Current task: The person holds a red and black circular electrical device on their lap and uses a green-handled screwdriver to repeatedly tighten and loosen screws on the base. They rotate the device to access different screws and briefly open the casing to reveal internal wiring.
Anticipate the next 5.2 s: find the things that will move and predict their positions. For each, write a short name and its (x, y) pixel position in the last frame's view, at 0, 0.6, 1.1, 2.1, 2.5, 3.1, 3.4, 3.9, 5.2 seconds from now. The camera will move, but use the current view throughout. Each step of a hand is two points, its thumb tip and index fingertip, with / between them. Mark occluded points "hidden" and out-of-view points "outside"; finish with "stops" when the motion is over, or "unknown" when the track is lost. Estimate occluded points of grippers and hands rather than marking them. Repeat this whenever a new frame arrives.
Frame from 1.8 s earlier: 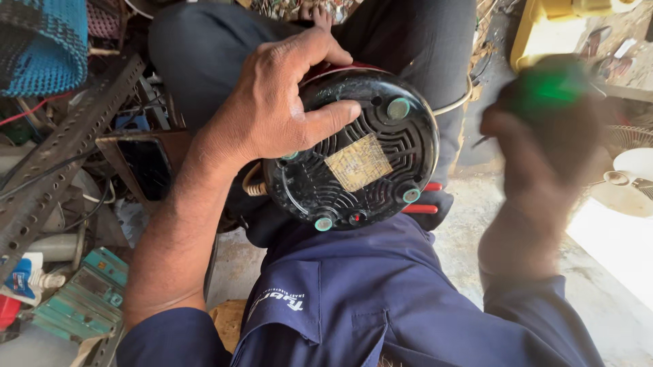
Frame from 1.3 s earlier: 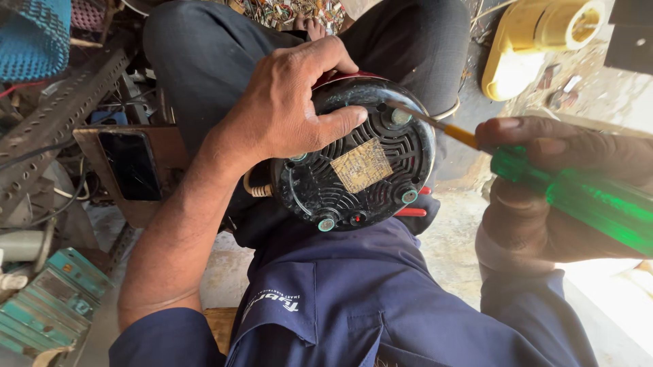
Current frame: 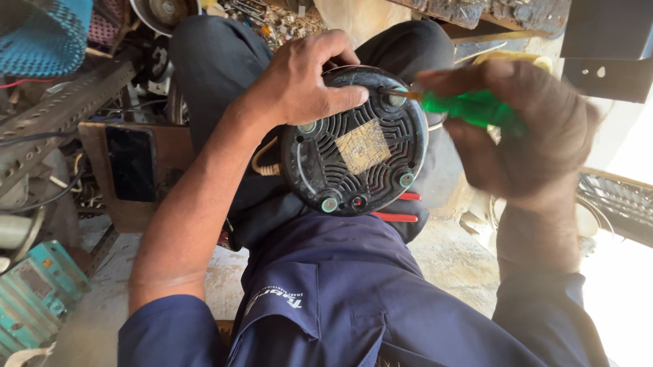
red and black round appliance: (355, 140) (354, 126) (355, 124) (350, 122) (349, 118) (350, 120) (351, 115) (350, 114) (361, 140)
green-handled screwdriver: (454, 104) (432, 41) (433, 83) (432, 87) (448, 79) (437, 100) (421, 83) (459, 56) (442, 114)
left hand: (359, 97)/(350, 67) (355, 78)/(346, 57) (358, 76)/(349, 53) (353, 74)/(344, 52) (353, 72)/(344, 50) (352, 74)/(344, 51) (353, 69)/(344, 47) (351, 65)/(343, 46) (366, 95)/(357, 74)
right hand: (420, 119)/(484, 65) (410, 54)/outside (408, 94)/(441, 33) (418, 93)/(450, 43) (413, 72)/(477, 14) (425, 111)/(445, 73) (398, 72)/(450, 29) (437, 48)/(507, 4) (432, 118)/(469, 66)

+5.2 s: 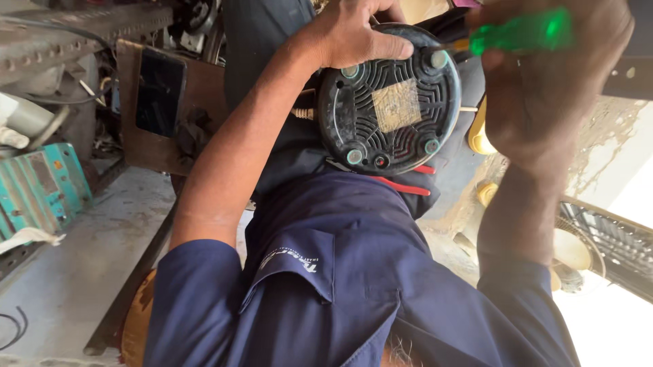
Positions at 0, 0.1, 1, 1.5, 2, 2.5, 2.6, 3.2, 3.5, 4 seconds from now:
red and black round appliance: (391, 100) (391, 101) (396, 107) (395, 94) (421, 79) (416, 86) (413, 83) (383, 94) (374, 94) (366, 88)
green-handled screwdriver: (495, 39) (484, 48) (404, 137) (347, 100) (350, 96) (352, 93) (351, 85) (338, 88) (343, 90) (330, 81)
left hand: (406, 53)/(399, 33) (408, 56)/(401, 36) (417, 72)/(407, 43) (413, 61)/(404, 36) (401, 75)/(398, 50) (394, 61)/(393, 38) (393, 62)/(393, 39) (384, 56)/(384, 37) (375, 53)/(375, 36) (366, 46)/(368, 30)
right hand: (482, 47)/outside (484, 53)/outside (415, 178)/(409, 126) (331, 137)/(328, 96) (357, 132)/(329, 96) (332, 122)/(326, 80) (337, 124)/(331, 81) (330, 131)/(327, 85) (317, 101)/(339, 56) (310, 101)/(314, 67)

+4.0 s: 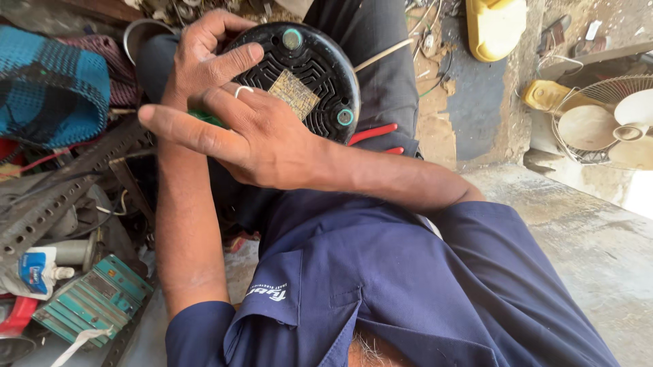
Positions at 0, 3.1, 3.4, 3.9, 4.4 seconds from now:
red and black round appliance: (287, 87) (296, 92) (300, 105) (297, 96) (292, 94)
green-handled screwdriver: (206, 118) hidden (370, 66) (374, 54) (392, 94)
left hand: (257, 52)/(254, 35) (248, 60)/(256, 44) (258, 85)/(263, 42) (262, 79)/(252, 35) (258, 69)/(253, 29)
right hand: (214, 141)/(161, 125) (307, 64)/(327, 31) (326, 81)/(347, 44) (328, 76)/(355, 47) (360, 100)/(366, 73)

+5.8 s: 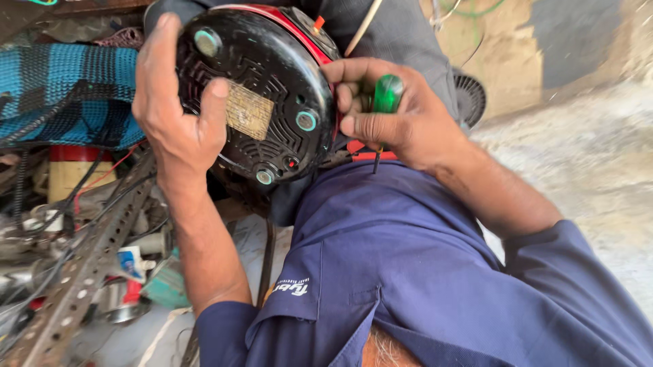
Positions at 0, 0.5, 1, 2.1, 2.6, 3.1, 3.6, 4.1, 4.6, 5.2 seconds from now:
red and black round appliance: (257, 94) (286, 63) (267, 75) (276, 88) (282, 92) (284, 81) (283, 88) (302, 96) (320, 106) (366, 105)
green-handled screwdriver: (385, 107) (382, 88) (357, 115) (378, 99) (379, 114) (409, 110) (390, 109) (418, 86) (488, 10) (478, 131)
left hand: (215, 76)/(172, 25) (218, 39)/outside (182, 86)/(143, 32) (236, 71)/(202, 22) unknown
right hand: (346, 131)/(325, 78) (349, 118)/(347, 30) (326, 145)/(327, 64) (347, 136)/(339, 57) (341, 138)/(352, 48) (359, 131)/(383, 36) (349, 138)/(376, 48) (372, 115)/(401, 32) (454, 30)/outside (478, 140)/(630, 122)

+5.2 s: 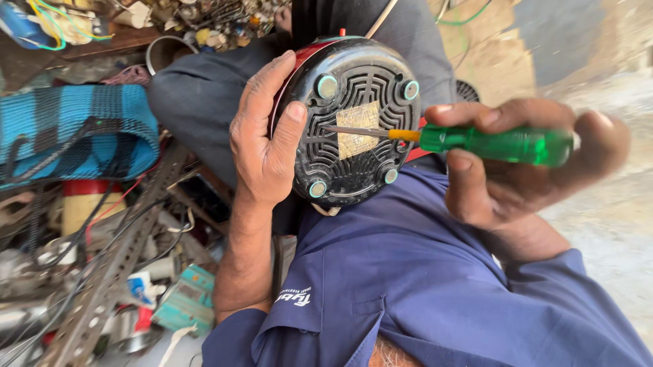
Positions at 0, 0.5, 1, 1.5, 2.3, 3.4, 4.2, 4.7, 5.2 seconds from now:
red and black round appliance: (349, 122) (354, 113) (349, 117) (347, 125) (342, 127) (339, 127) (337, 129) (343, 131) (340, 124)
green-handled screwdriver: (454, 140) (450, 130) (430, 147) (415, 134) (416, 144) (415, 123) (411, 138) (407, 113) (395, 112)
left hand: (297, 103)/(287, 65) (301, 104)/(291, 67) (299, 106)/(290, 70) (296, 111)/(287, 75) (295, 111)/(287, 72) (316, 128)/(280, 78) (316, 126)/(282, 71) (315, 120)/(275, 62) (314, 110)/(275, 54)
right hand: (458, 148)/(588, 122) (443, 148)/(569, 101) (515, 164)/(451, 165) (436, 172)/(424, 124) (436, 174)/(501, 121) (435, 145)/(506, 112) (437, 154)/(476, 132) (423, 115)/(490, 84) (403, 111)/(473, 74)

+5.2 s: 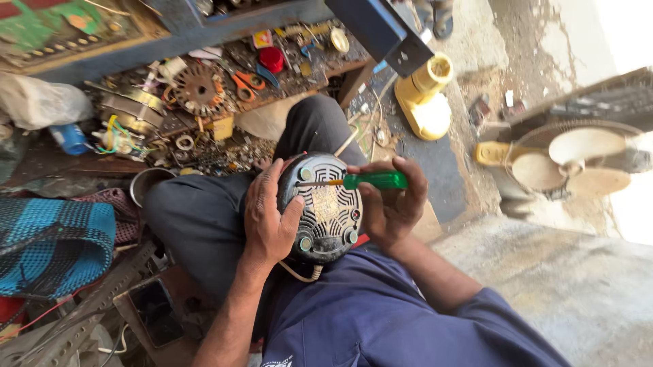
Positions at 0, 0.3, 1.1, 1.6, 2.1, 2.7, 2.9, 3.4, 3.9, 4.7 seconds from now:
red and black round appliance: (316, 207) (317, 206) (305, 212) stops
green-handled screwdriver: (357, 181) (351, 183) (347, 181) (354, 180) (349, 187) (346, 182) (346, 185) (351, 178) (353, 184) (339, 189)
left hand: (299, 197)/(277, 161) (300, 196)/(277, 158) (299, 198)/(280, 162) (302, 204)/(274, 165) (300, 203)/(276, 165) (298, 201)/(279, 166) (298, 199)/(277, 164) (299, 201)/(274, 162) (298, 201)/(273, 163) (294, 210)/(271, 172)
right hand: (361, 184)/(394, 157) (359, 200)/(368, 180) (359, 193)/(354, 173) (367, 198)/(380, 179) (358, 196)/(370, 183) (345, 189)/(373, 187) (341, 190)/(351, 167) (351, 188)/(361, 164) (348, 192)/(356, 166) (346, 200)/(357, 186)

